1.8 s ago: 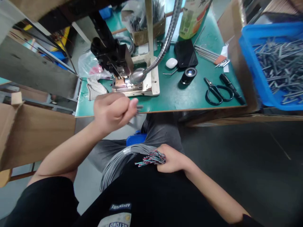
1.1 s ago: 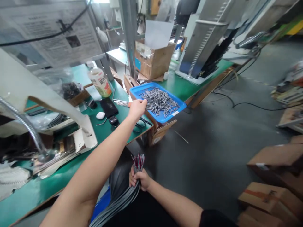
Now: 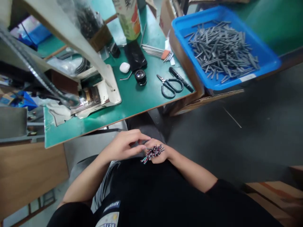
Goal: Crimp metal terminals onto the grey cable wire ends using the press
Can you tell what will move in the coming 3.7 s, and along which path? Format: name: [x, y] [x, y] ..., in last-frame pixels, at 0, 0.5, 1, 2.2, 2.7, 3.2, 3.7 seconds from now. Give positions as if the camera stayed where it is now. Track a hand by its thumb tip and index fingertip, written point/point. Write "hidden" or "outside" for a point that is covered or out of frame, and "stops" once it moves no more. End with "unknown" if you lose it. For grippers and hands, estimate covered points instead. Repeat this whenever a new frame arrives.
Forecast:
bundle of grey cables: [116, 163] [134, 155] [136, 158] outside outside outside [71, 194]
left hand: [144, 149]/[150, 142] [125, 145]/[130, 148] [222, 70]/[231, 42] outside outside outside [86, 207]/[72, 204]
right hand: [148, 160]/[151, 157] [146, 170]/[146, 163] [155, 151]/[154, 146] outside outside/[14, 223] [46, 213]/[44, 212] [74, 189]/[81, 186]

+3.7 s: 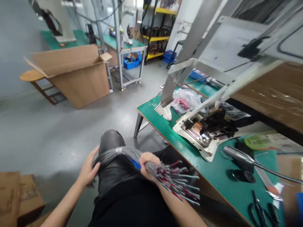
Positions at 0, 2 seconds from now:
bundle of grey cables: [121, 151] [189, 145]
right hand: [144, 164]/[145, 167] [241, 185]/[231, 179]

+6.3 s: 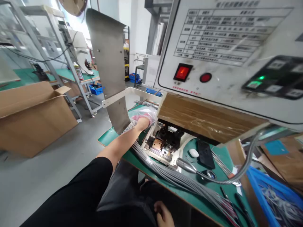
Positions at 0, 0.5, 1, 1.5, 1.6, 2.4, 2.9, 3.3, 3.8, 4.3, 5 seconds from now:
small pink connector: hidden hidden [133, 177] [135, 197] [134, 201] [146, 226] outside [148, 224] [150, 223] [150, 221] [148, 218]
right hand: [157, 215]/[154, 209] [150, 208]/[145, 202] [137, 189]/[138, 182] [136, 199]/[136, 198] [135, 202]/[136, 201] outside/[149, 226] outside [150, 223]/[151, 223] [153, 221]/[154, 221] [152, 217]/[153, 217] [150, 215]/[151, 215]

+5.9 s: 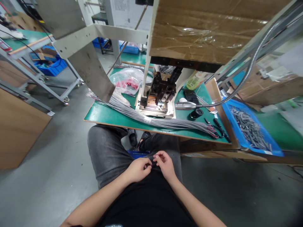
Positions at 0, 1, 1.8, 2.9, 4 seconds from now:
small pink connector: [155, 156] [158, 107] [162, 110] [157, 118] [161, 107]
left hand: [150, 168]/[152, 168] [142, 139]/[144, 140] [147, 144]/[150, 144] [147, 129]/[148, 121] [149, 133]/[153, 132]
right hand: [156, 155]/[156, 155] [162, 108]/[161, 109] [164, 110]/[163, 111] [159, 121]/[159, 118] [162, 107]/[167, 111]

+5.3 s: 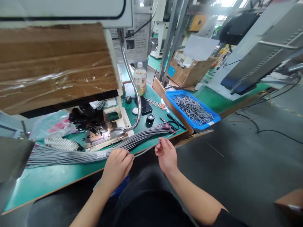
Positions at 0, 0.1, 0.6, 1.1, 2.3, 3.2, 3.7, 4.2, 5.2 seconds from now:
single grey cable: [144, 151] [143, 162] [114, 181] [113, 176] [113, 169] [112, 168] [113, 167] [106, 170] [115, 171]
left hand: [132, 159]/[133, 157] [131, 166]/[133, 164] [106, 155]/[108, 154] [105, 147]/[106, 151] [106, 144]/[107, 146] [107, 138]/[108, 145] [107, 141]/[107, 145] [105, 140]/[105, 147] [106, 141]/[104, 146]
right hand: [162, 139]/[157, 140] [157, 146]/[152, 149] [105, 171]/[115, 176] [111, 145]/[114, 150] [104, 137]/[109, 142] [103, 134]/[113, 143] [103, 134]/[110, 142] [103, 134]/[108, 142] [110, 140]/[111, 141]

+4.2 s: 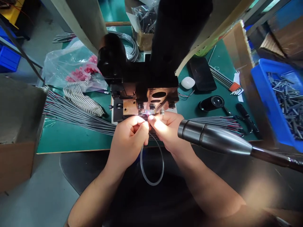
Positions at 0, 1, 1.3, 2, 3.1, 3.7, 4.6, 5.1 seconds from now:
single grey cable: [153, 184] [163, 185] [168, 185] [172, 184] [171, 184] [171, 184] [171, 185] [161, 178]
left hand: [146, 123]/[146, 136] [146, 124]/[146, 135] [146, 124]/[150, 132] [151, 124]/[154, 134] [151, 124]/[155, 132] [150, 124]/[154, 131] [151, 123]/[154, 132] [151, 126]/[153, 136]
right hand: [147, 115]/[150, 128] [151, 124]/[150, 125] [149, 123]/[148, 121] [153, 121]/[152, 124] [151, 121]/[153, 126] [152, 122]/[156, 127] [166, 148]/[160, 148] [159, 175]/[159, 164]

